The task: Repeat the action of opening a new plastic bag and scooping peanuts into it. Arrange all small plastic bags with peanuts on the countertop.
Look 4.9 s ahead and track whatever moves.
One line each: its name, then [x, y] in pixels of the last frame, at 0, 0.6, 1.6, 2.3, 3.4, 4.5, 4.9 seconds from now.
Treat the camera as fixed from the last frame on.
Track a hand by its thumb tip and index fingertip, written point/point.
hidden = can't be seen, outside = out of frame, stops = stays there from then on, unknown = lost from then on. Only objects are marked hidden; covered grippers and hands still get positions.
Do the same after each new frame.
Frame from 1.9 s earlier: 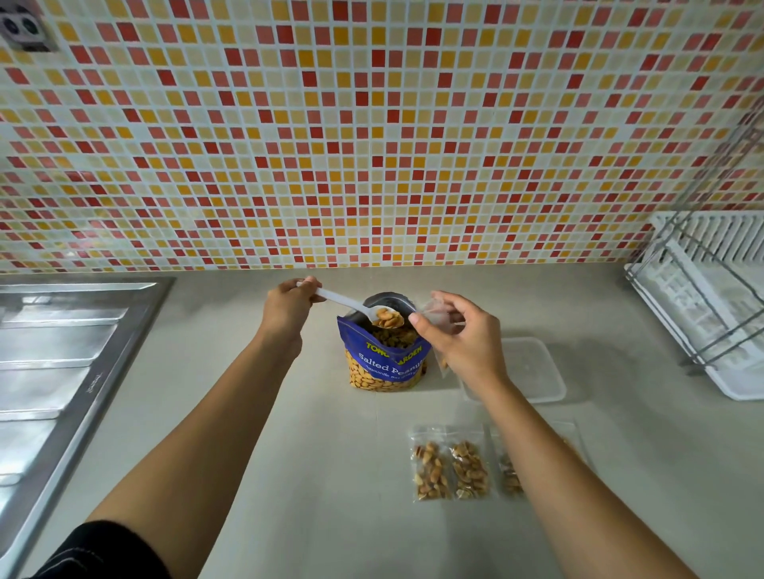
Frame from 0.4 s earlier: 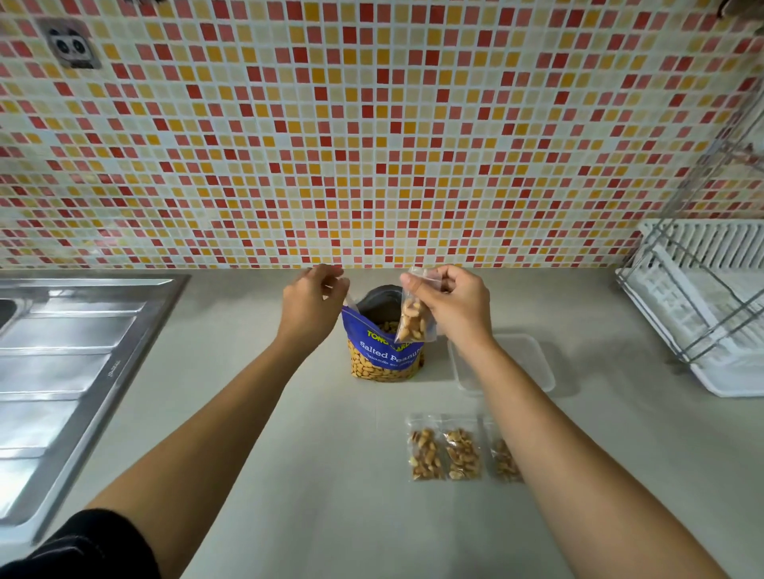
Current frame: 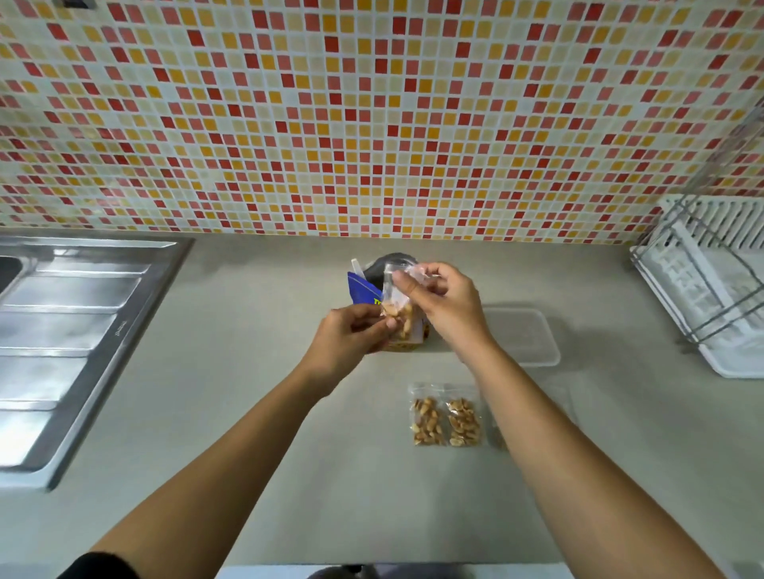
small zip bag of peanuts: [402, 308] [386, 406] [429, 414] [389, 415] stops
small zip bag of peanuts: [561, 404] [561, 404] [561, 404] [560, 412] [578, 417] [594, 422] [598, 400]
left hand: [391, 324]/[394, 317] [384, 412]/[380, 420] [410, 383]/[411, 377] [547, 410]/[546, 406] [551, 405]/[554, 395] [578, 388]/[574, 389] [563, 368]/[556, 373]
right hand: [395, 275]/[409, 274] [399, 376]/[400, 377] [455, 379]/[452, 373] [561, 394]/[559, 379] [572, 394]/[577, 391] [580, 393]/[587, 397] [589, 376]/[600, 382]

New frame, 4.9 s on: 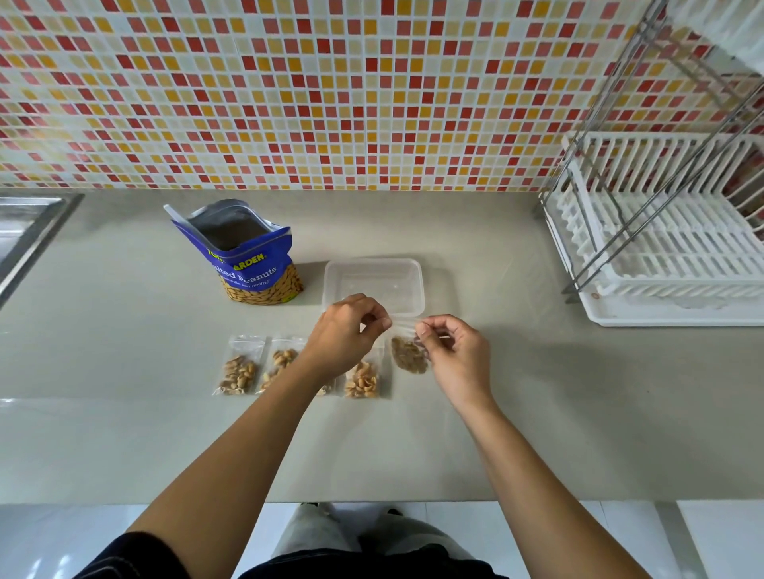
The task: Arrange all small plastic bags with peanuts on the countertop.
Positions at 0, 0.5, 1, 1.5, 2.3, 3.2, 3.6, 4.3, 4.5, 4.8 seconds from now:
small zip bag of peanuts: [325, 386] [325, 386] [325, 386] [325, 386] [325, 386] [325, 386] [325, 386] [325, 386] [320, 362] [307, 357]
small zip bag of peanuts: [363, 374] [363, 374] [363, 374] [364, 370] [374, 331] [374, 363] [368, 380] stops
small zip bag of peanuts: [408, 347] [416, 364] [409, 379] stops
left hand: [388, 317]/[385, 322] [405, 367]/[395, 356] [367, 347]/[366, 340] [353, 352]/[353, 346] [379, 300]/[380, 304] [376, 367]/[357, 351] [366, 364]/[350, 348] [306, 343]/[312, 330] [308, 344]/[308, 341] [309, 333]/[311, 328]
right hand: [417, 324]/[419, 329] [430, 336]/[431, 336] [409, 340]/[411, 330] [377, 346]/[379, 345] [388, 302]/[387, 306] [391, 328]/[391, 331] [388, 346]/[391, 339] [336, 348]/[334, 344] [335, 345]/[337, 344] [330, 332]/[330, 329]

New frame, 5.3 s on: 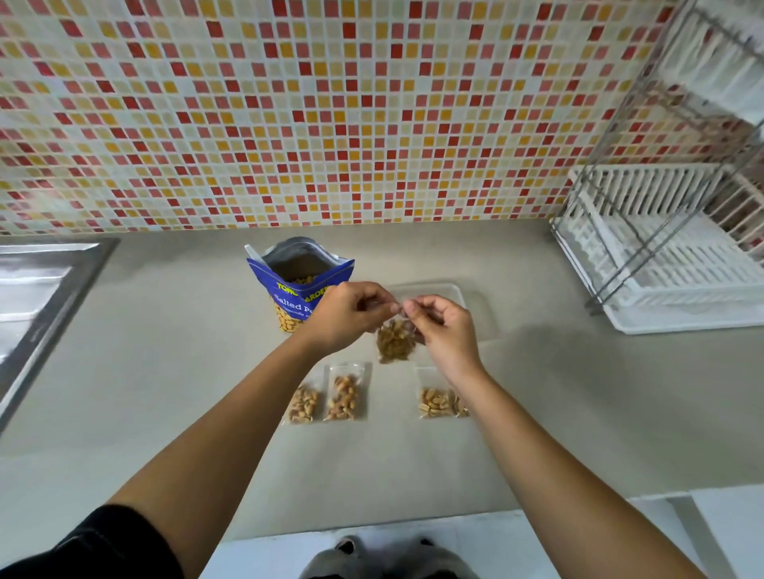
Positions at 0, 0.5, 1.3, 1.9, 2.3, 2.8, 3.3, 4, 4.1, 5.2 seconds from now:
small zip bag of peanuts: [345, 393] [345, 393] [345, 393] [345, 393] [341, 389] [348, 338] [370, 319] [381, 330] [381, 334] [357, 403]
small zip bag of peanuts: [395, 335] [407, 335] [402, 391] [395, 396] stops
left hand: [396, 308]/[395, 308] [392, 303]/[387, 307] [398, 405]/[386, 384] [332, 368]/[335, 348] [337, 364]/[338, 358] [346, 311]/[347, 307] [367, 284]/[362, 284] [358, 301]/[350, 303] [357, 314]/[350, 312] [291, 365]/[295, 354]
right hand: [404, 303]/[405, 306] [413, 299]/[416, 304] [411, 365]/[410, 366] [366, 371]/[365, 354] [372, 374]/[365, 357] [368, 311]/[365, 311] [377, 293]/[375, 294] [393, 304]/[390, 308] [389, 312]/[388, 318] [328, 367]/[326, 355]

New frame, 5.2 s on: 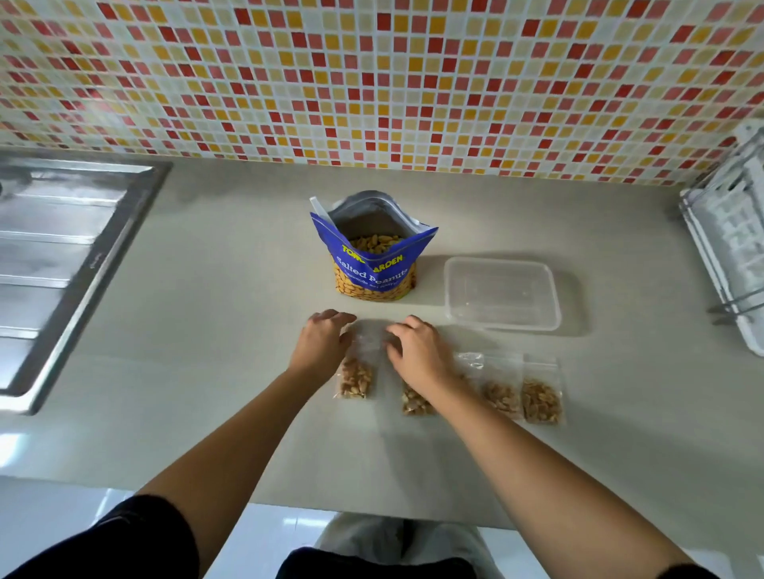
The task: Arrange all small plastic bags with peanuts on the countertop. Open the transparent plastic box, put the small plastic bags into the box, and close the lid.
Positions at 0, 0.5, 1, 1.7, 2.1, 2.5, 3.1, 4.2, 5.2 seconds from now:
small zip bag of peanuts: [356, 372] [359, 373] [415, 327] [485, 314] [502, 304] [523, 308] [385, 383] [428, 383] [428, 383]
transparent plastic box lid: [501, 293] [501, 293] [501, 293] [501, 293] [501, 293] [501, 293] [501, 293] [501, 293] [521, 290]
left hand: [347, 334]/[352, 321] [351, 341]/[349, 341] [399, 319]/[404, 311] [482, 260]/[470, 247] [477, 256]/[459, 243] [470, 257]/[452, 256] [372, 367]/[368, 373] [463, 301]/[447, 299] [476, 287]/[454, 257]
right hand: [387, 342]/[385, 327] [387, 347]/[377, 335] [422, 320]/[423, 316] [483, 270]/[477, 265] [495, 264]/[491, 263] [502, 267]/[500, 266] [398, 342]/[398, 338] [541, 314]/[562, 299] [554, 309]/[576, 292]

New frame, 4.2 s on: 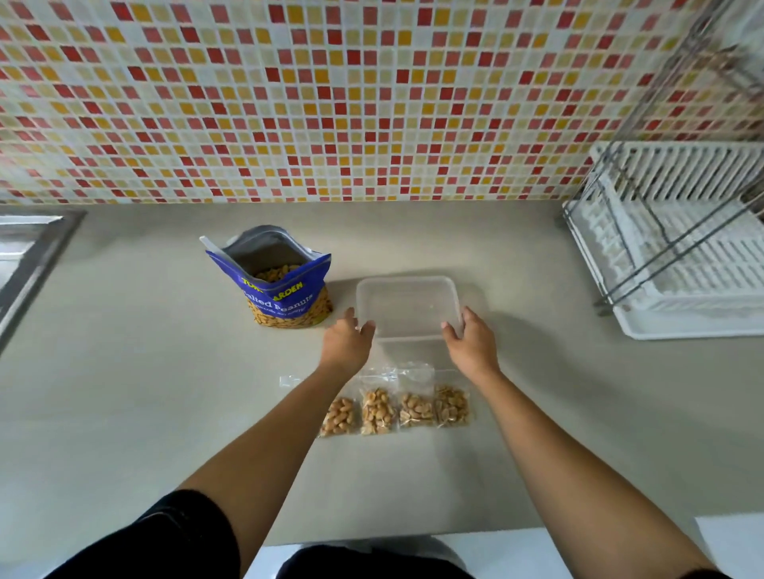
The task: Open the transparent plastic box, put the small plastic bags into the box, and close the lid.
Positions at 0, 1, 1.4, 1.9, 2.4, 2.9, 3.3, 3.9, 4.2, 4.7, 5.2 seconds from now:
small zip bag of peanuts: [377, 404] [377, 404] [377, 404] [377, 404] [377, 404] [377, 404] [377, 404] [386, 394] [391, 393] [370, 304] [375, 317]
small zip bag of peanuts: [415, 400] [415, 400] [415, 400] [415, 400] [415, 400] [415, 400] [415, 400] [423, 403] [430, 397] [416, 306] [404, 320]
small zip bag of peanuts: [451, 399] [451, 399] [451, 399] [451, 399] [451, 399] [451, 399] [451, 399] [448, 391] [454, 390] [432, 308] [424, 313]
transparent plastic box lid: [408, 307] [413, 303] [462, 278] [503, 292] [489, 314] stops
left hand: [368, 319]/[357, 319] [373, 305]/[355, 279] [375, 299]/[357, 285] [349, 325]/[343, 309] [345, 326]/[349, 307] [370, 341]/[363, 330] [395, 414]/[394, 408] [398, 406]/[399, 396] [406, 402]/[407, 390] [362, 316]/[368, 299] [374, 320]/[373, 313]
right hand: [443, 323]/[464, 308] [448, 318]/[469, 300] [487, 314]/[515, 300] [511, 327]/[543, 325] [502, 341]/[530, 332] [459, 369]/[462, 354] [426, 384]/[442, 377] [432, 389]/[435, 389] [440, 381]/[443, 379] [422, 294]/[424, 293] [418, 312]/[422, 304]

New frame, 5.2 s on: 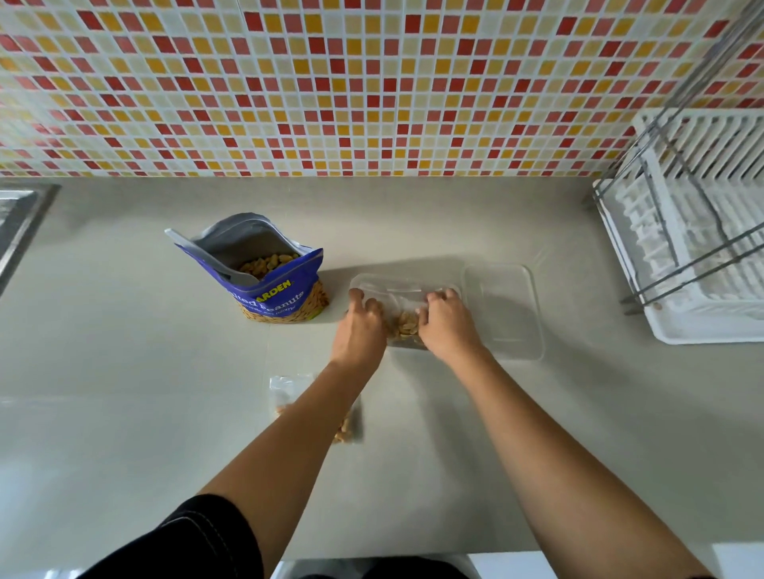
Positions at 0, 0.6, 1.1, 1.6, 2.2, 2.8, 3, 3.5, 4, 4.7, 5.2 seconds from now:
small zip bag of peanuts: [284, 394] [284, 394] [284, 394] [286, 424] [286, 427] [379, 319] [391, 324] stops
small zip bag of peanuts: [345, 424] [345, 424] [345, 424] [322, 420] [325, 417] [416, 317] [421, 322] [430, 327] stops
small zip bag of peanuts: [375, 313] [370, 311] [366, 314] [368, 329] [368, 329] hidden hidden hidden hidden hidden hidden
small zip bag of peanuts: [407, 316] [409, 316] [408, 324] [402, 331] [402, 331] hidden hidden hidden hidden hidden hidden
small zip bag of peanuts: [430, 310] [438, 310] [436, 314] [431, 328] [431, 328] hidden hidden hidden hidden hidden hidden
transparent plastic box lid: [503, 310] [503, 310] [503, 310] [503, 310] [503, 310] [503, 310] [503, 310] [503, 310] [502, 309] [474, 277] [407, 311]
left hand: [373, 318]/[372, 309] [405, 334]/[406, 323] [393, 332]/[387, 327] [287, 422]/[284, 393] [289, 429]/[292, 400] [371, 327]/[375, 298] [378, 331]/[383, 300] [365, 323]/[346, 296] [362, 329]/[352, 309] [364, 291]/[365, 286] [361, 315]/[345, 305]
right hand: [423, 308]/[427, 299] [425, 332]/[421, 307] [424, 335]/[422, 319] [332, 425]/[335, 399] [332, 426]/[332, 399] [432, 333]/[425, 299] [431, 335]/[427, 303] [465, 319]/[472, 299] [488, 343]/[535, 324] [528, 273]/[540, 267] [453, 302]/[454, 277]

